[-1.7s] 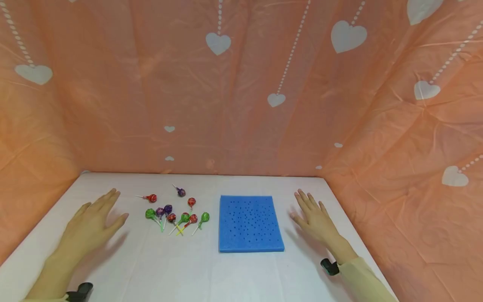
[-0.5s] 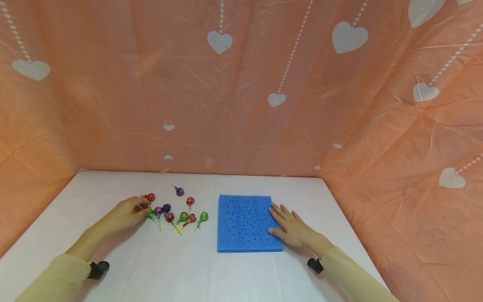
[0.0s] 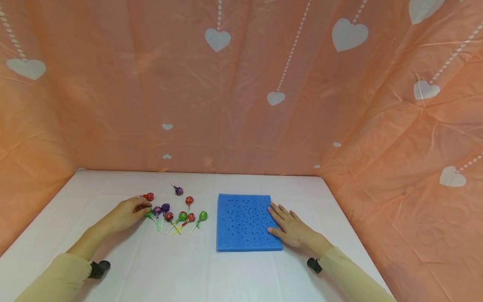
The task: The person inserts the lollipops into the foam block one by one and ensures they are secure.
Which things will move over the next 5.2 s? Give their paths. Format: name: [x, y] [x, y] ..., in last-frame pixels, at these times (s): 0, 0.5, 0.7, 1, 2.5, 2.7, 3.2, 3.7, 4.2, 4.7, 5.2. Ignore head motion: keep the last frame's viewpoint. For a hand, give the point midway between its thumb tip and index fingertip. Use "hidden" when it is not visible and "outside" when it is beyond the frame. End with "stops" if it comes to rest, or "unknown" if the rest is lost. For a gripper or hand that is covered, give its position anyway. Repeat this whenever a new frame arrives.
green lollipop: [148, 212] [148, 211] [149, 208] [152, 204] [205, 178] [210, 178] [220, 182] [223, 187] [225, 190] [225, 191] [227, 194]
left hand: [148, 209] [147, 207] [147, 205] [149, 200] [203, 177] [208, 175] [219, 180] [223, 186] [225, 189] [226, 191] [228, 194]

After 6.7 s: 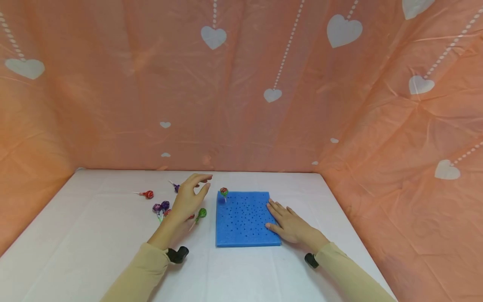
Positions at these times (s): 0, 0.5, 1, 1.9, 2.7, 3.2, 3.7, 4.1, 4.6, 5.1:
red lollipop: [149, 195] [149, 195] [149, 195] [150, 193] [151, 190] [159, 182] [174, 178] [191, 176] [208, 178] [222, 179]
left hand: [207, 181] [173, 180] [148, 184] [149, 195] [151, 191] [158, 182] [171, 177] [189, 177] [207, 177] [221, 179]

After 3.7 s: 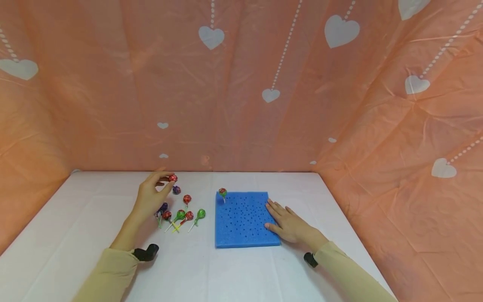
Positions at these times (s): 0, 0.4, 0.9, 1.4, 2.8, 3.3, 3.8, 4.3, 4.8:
red lollipop: [173, 179] [190, 177] [207, 179] [221, 180] [232, 188] [232, 190] [232, 193] stops
left hand: [170, 178] [188, 178] [206, 178] [220, 179] [231, 188] [232, 190] [231, 193] [232, 194] [230, 190]

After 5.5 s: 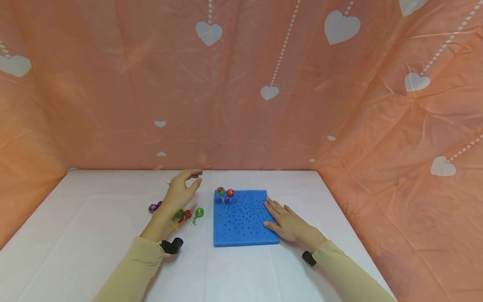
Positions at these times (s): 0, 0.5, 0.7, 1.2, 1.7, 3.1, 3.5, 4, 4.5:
purple lollipop: [174, 188] [174, 188] [174, 188] [175, 187] [175, 188] [194, 179] [200, 177] [212, 179] [227, 181]
left hand: [198, 176] [181, 179] [179, 184] [175, 188] [174, 190] [192, 181] [199, 178] [211, 179] [225, 180]

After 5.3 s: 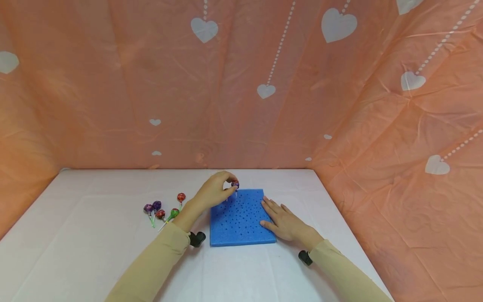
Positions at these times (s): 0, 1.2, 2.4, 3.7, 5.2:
left hand: [234, 185] [236, 193] [210, 177] [180, 193] [182, 191]

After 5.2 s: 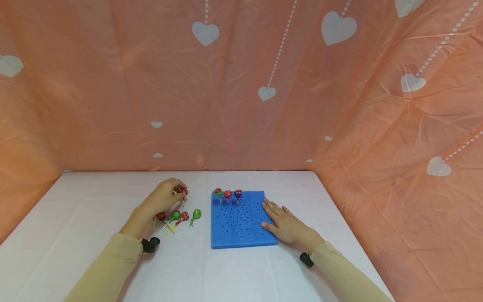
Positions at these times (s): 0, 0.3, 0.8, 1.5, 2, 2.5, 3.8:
red lollipop with green stick: [184, 191] [185, 189] [189, 187] [205, 191] [219, 190] [233, 187] [245, 188]
left hand: [183, 192] [184, 191] [187, 189] [204, 192] [217, 191] [232, 187] [245, 190]

